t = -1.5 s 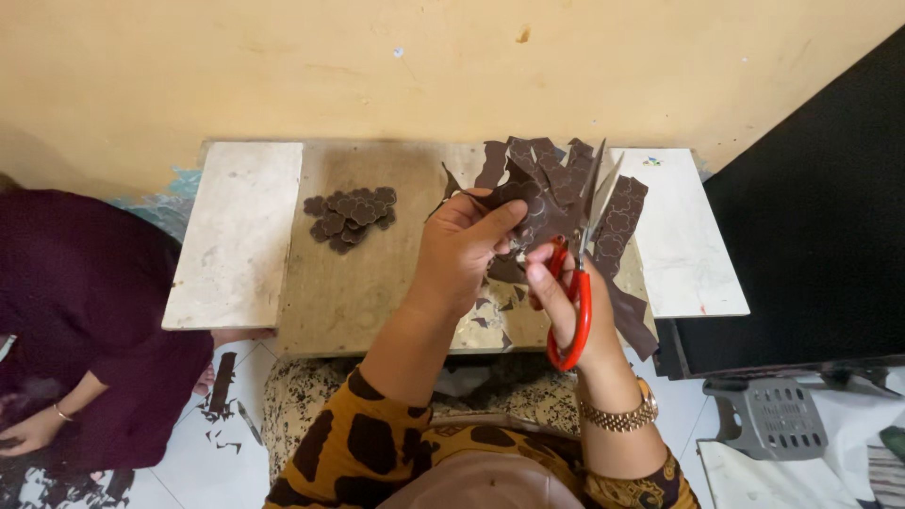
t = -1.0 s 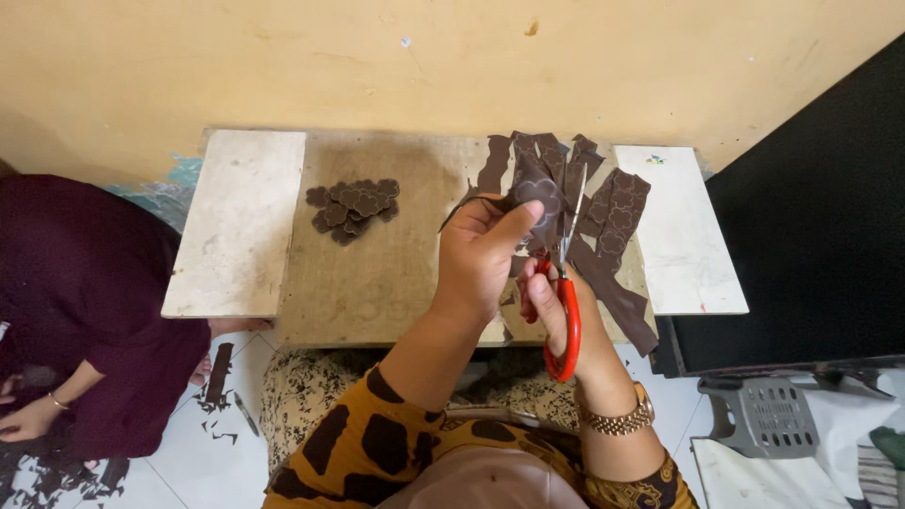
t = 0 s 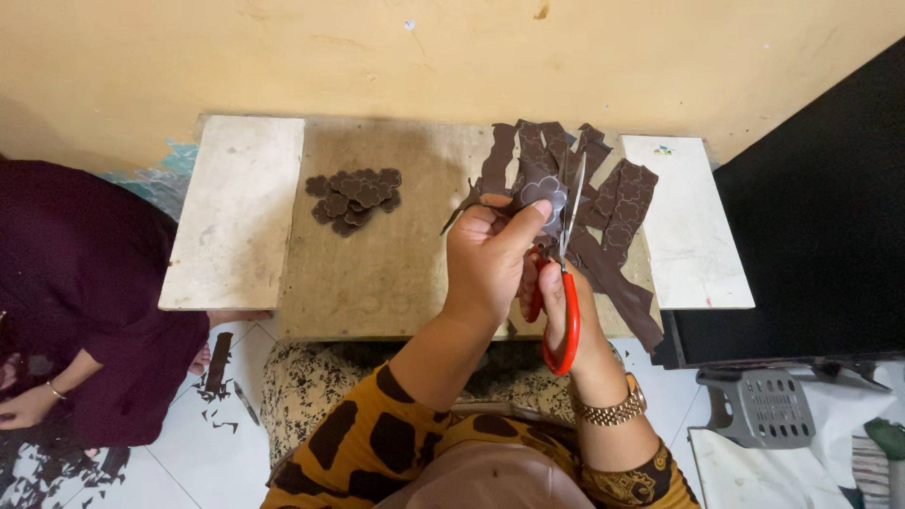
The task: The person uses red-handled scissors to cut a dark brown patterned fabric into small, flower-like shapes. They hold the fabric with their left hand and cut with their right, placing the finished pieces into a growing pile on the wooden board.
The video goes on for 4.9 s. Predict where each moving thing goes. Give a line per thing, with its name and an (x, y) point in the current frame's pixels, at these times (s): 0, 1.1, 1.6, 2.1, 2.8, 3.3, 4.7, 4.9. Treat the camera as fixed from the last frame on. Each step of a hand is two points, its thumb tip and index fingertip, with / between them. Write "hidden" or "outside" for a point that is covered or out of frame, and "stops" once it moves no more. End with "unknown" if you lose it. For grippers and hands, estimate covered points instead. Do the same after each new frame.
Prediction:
brown flower-patterned fabric piece: (540, 201) (523, 200) (523, 202) (518, 205) (520, 209) (516, 207) (532, 221) (523, 216)
left hand: (538, 209)/(531, 220) (518, 203)/(516, 203) (522, 211)/(518, 210) (518, 209)/(515, 208) (521, 212)/(519, 211) (522, 210)/(520, 204) (535, 213)/(517, 209) (526, 211)/(512, 206)
right hand: (554, 265)/(521, 278) (541, 272)/(537, 297) (548, 278)/(535, 296) (544, 280)/(539, 300) (545, 286)/(526, 291) (539, 281)/(534, 302) (547, 272)/(539, 297) (546, 271)/(537, 299)

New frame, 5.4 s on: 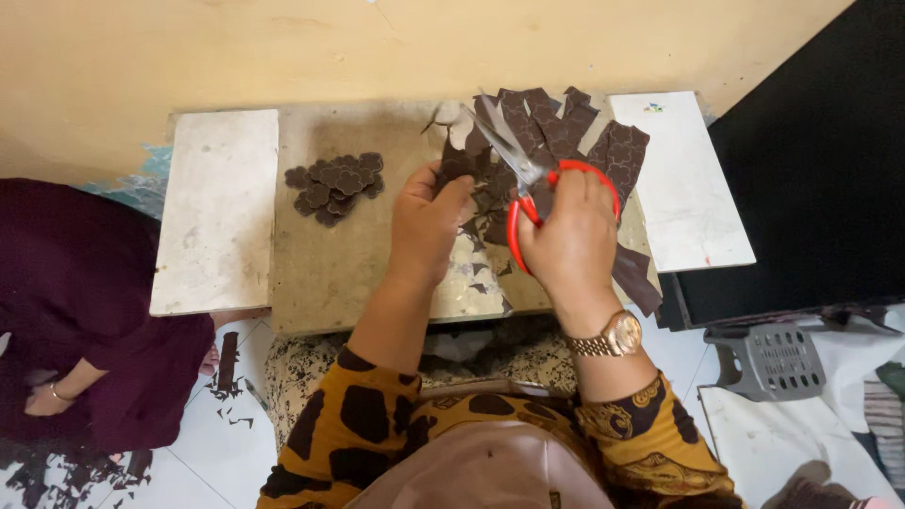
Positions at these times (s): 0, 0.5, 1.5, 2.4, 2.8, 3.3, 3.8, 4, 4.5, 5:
red-handled scissors: (534, 178) (495, 163) (519, 155) (519, 236) (528, 236) stops
brown flower-patterned fabric piece: (460, 163) (456, 175) (459, 168) (484, 156) (500, 156) (501, 157) (495, 160) (493, 158) (485, 164) (482, 163)
left hand: (467, 179)/(468, 165) (469, 183)/(468, 173) (455, 188)/(460, 182) (487, 167)/(487, 177) (499, 174)/(498, 178) (501, 175)/(501, 178) (496, 176)/(498, 180) (492, 173)/(494, 177) (487, 177)/(486, 180) (482, 173)/(479, 180)
right hand: (524, 200)/(556, 182) (497, 186)/(516, 164) (483, 172)/(491, 157) (494, 247)/(490, 250) (520, 242)/(491, 253) (516, 239)/(490, 243) (515, 236)/(490, 256) (514, 240)/(502, 262) (513, 247)/(509, 269) (509, 251)/(513, 273)

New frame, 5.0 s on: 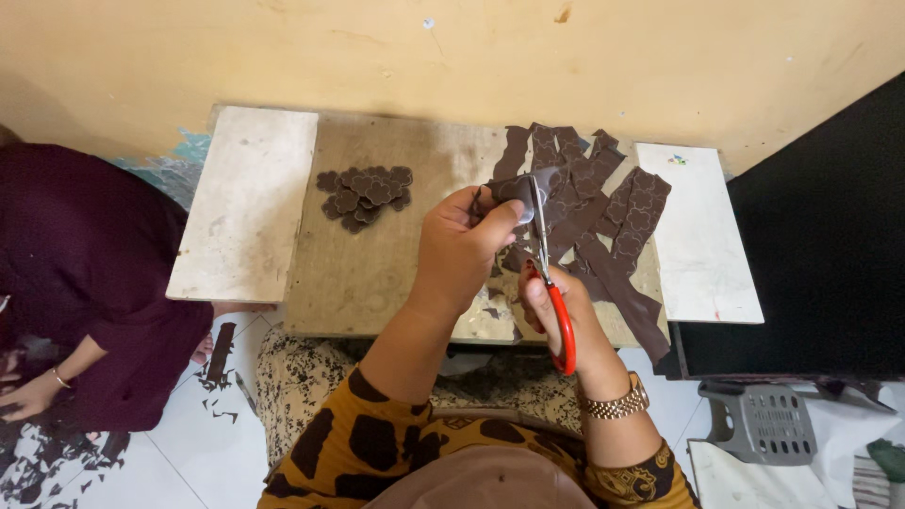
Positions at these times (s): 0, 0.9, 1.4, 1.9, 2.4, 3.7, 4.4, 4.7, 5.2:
brown flower-patterned fabric piece: (518, 195) (525, 213) (527, 215) (531, 217) (527, 217) (505, 206) (516, 213) stops
left hand: (517, 205)/(513, 210) (528, 222)/(526, 217) (528, 228)/(528, 223) (535, 227)/(526, 229) (530, 223)/(520, 223) (513, 218)/(517, 200) (523, 226)/(522, 204) (523, 229)/(527, 205) (521, 236)/(528, 211)
right hand: (532, 282)/(531, 304) (545, 290)/(523, 304) (552, 292)/(524, 316) (545, 279)/(525, 303) (540, 278)/(533, 303) (530, 293)/(514, 305) (542, 285)/(528, 303) (545, 288)/(526, 303) (544, 294)/(522, 307)

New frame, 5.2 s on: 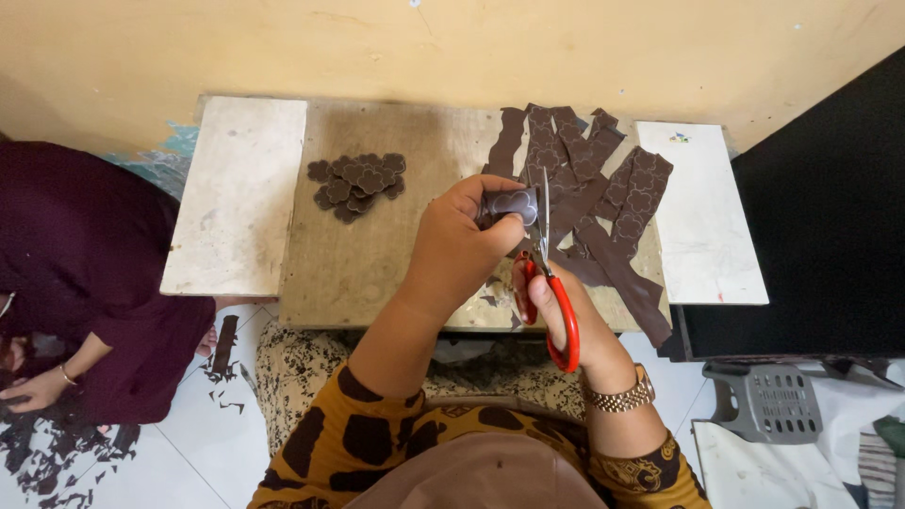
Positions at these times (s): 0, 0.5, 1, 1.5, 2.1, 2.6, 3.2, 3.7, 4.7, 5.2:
brown flower-patterned fabric piece: (511, 205) (509, 205) (520, 193) (514, 198) (515, 200) (517, 199) (517, 200) (518, 208) (523, 216) (528, 220)
left hand: (515, 222)/(522, 196) (511, 222)/(517, 199) (529, 211)/(535, 203) (522, 213)/(525, 213) (523, 216)/(523, 217) (520, 211)/(523, 214) (520, 208)/(519, 211) (523, 214)/(520, 206) (526, 221)/(528, 218) (531, 223)/(525, 213)
right hand: (539, 281)/(518, 294) (536, 279)/(522, 298) (542, 271)/(527, 286) (541, 279)/(530, 299) stops

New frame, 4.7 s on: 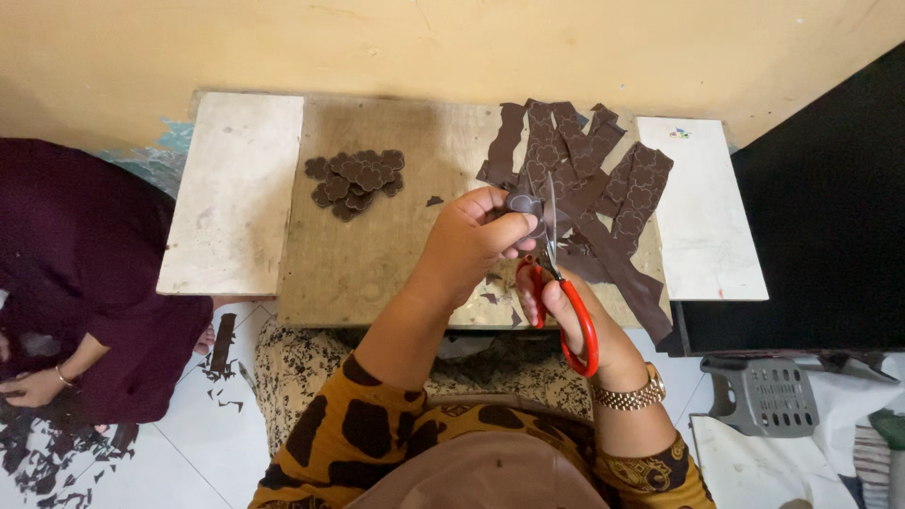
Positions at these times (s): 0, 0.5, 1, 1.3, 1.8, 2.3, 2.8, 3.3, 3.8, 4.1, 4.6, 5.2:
brown flower-patterned fabric piece: (525, 213) (529, 218) (533, 217) (527, 222) (515, 216) (507, 200) (517, 205) (511, 196) (512, 194) (513, 203) (511, 205) (509, 211)
left hand: (528, 218)/(529, 215) (533, 220)/(526, 211) (540, 220)/(530, 222) (525, 218)/(522, 207) (514, 210)/(514, 208) (517, 207)/(515, 201) (528, 212)/(525, 208) (520, 208)/(512, 204) (521, 205)/(514, 192) (519, 214)/(514, 201) (517, 214)/(512, 204) (517, 221)/(503, 199)
right hand: (555, 284)/(530, 308) (554, 280)/(532, 302) (548, 270)/(537, 290) (548, 278)/(541, 295) (543, 280)/(541, 303) (537, 274)/(538, 301) (540, 274)/(533, 299) (537, 273)/(535, 298) (537, 274)/(534, 298) (540, 279)/(532, 300) (536, 281)/(529, 302) (538, 287)/(537, 307)

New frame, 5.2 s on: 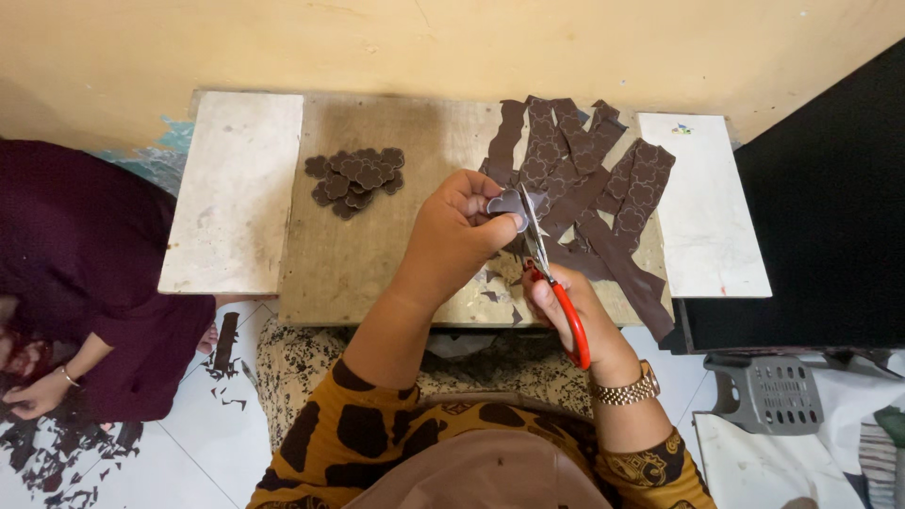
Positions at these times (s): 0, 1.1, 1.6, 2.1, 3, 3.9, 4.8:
brown flower-patterned fabric piece: (509, 208) (524, 214) (530, 216) (534, 213) (520, 218) (506, 200) (511, 199)
left hand: (517, 218)/(503, 196) (525, 217)/(528, 211) (535, 218)/(533, 217) (540, 220)/(536, 224) (521, 216)/(518, 215) (512, 205)/(505, 197) (522, 207)/(511, 197)
right hand: (538, 284)/(537, 305) (550, 283)/(529, 299) (553, 273)/(538, 298) (544, 268)/(540, 292) (540, 275)/(542, 300) (531, 276)/(531, 306) (532, 273)/(530, 302)

